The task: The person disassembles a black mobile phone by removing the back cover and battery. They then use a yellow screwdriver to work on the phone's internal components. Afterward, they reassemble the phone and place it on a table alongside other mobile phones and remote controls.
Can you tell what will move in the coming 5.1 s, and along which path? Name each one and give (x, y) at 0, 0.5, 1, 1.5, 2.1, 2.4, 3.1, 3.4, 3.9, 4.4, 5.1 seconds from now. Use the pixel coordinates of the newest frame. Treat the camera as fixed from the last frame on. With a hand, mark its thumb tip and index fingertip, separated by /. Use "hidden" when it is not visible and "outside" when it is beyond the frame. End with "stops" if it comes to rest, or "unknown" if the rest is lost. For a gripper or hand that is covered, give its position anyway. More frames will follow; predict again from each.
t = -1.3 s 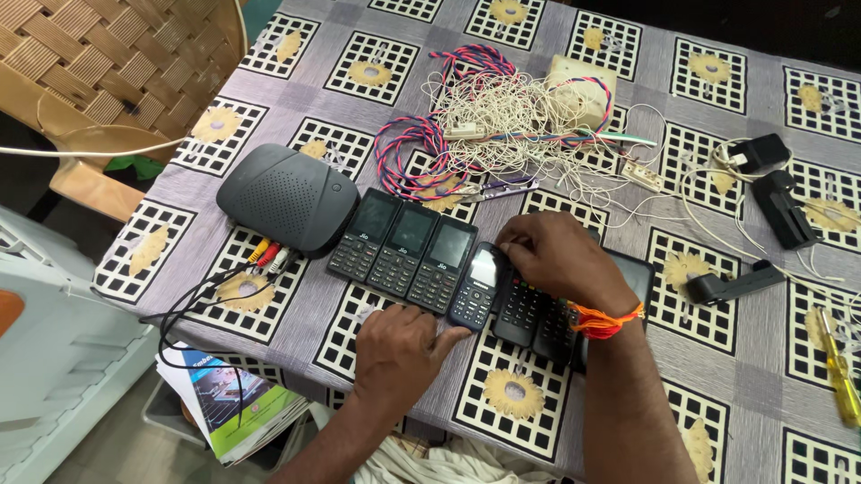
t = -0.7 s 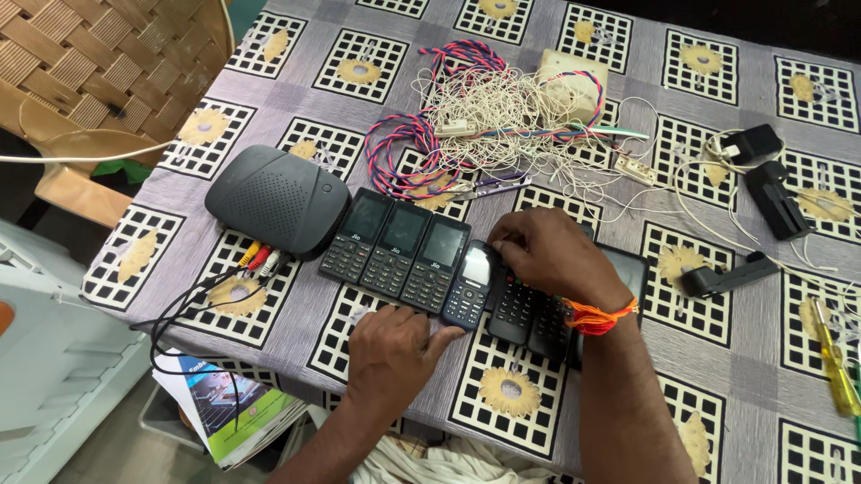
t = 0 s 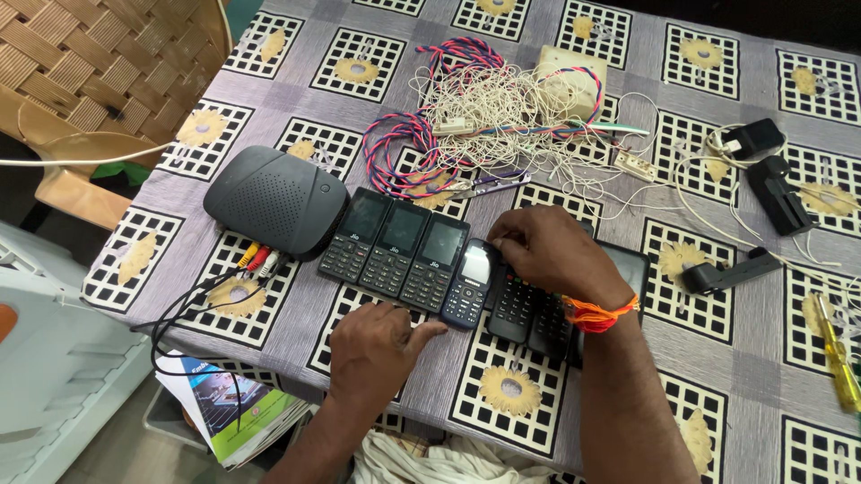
black remote control: (515, 301) (515, 301) (515, 301) (518, 275) stops
black remote control: (550, 323) (550, 323) (550, 323) (550, 323) (550, 323) (550, 323) (550, 323) (550, 323) (550, 323) (550, 323) (564, 287)
left hand: (443, 330)/(399, 345) (446, 328)/(402, 345) (446, 328)/(401, 342) (481, 345)/(438, 356) (483, 341)/(445, 355) (483, 340)/(445, 353) (483, 340)/(446, 354) (483, 340)/(447, 353) (481, 339)/(446, 354) (480, 340)/(443, 355) (538, 422)/(544, 365)
right hand: (505, 244)/(493, 238) (508, 243)/(495, 237) (512, 240)/(498, 233) (539, 254)/(543, 217) (524, 276)/(538, 217) (526, 278)/(538, 215) (523, 279)/(536, 215) (523, 277)/(535, 215) (524, 279)/(535, 217) (526, 279)/(536, 215) (574, 272)/(584, 222)

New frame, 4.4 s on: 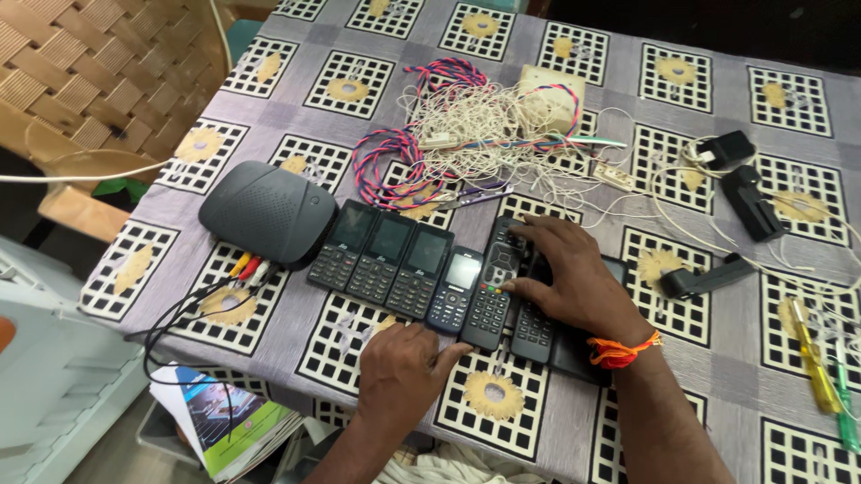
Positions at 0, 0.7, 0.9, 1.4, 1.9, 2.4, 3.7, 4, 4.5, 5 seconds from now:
black remote control: (534, 321) (543, 294) (542, 294) (539, 293) stops
flat black power bank: (581, 336) (581, 336) (581, 336) (581, 336) (581, 336) (581, 336) (581, 336) (581, 336) (594, 320) (584, 322)
left hand: (465, 348)/(429, 364) (523, 428)/(528, 371) (522, 421)/(530, 368) (514, 412)/(526, 368) (513, 409)/(523, 368) (516, 409)/(531, 371) (515, 408)/(527, 371) (513, 412)/(526, 370) (519, 428)/(535, 394) (530, 426)/(535, 389)
right hand: (509, 287)/(517, 226) (556, 280)/(564, 231) (554, 282)/(560, 230) (550, 284)/(560, 228) (550, 285)/(560, 229) (554, 277)/(559, 230) (550, 283)/(558, 229) (563, 278)/(573, 228) (598, 287)/(600, 255) (591, 303)/(601, 263)

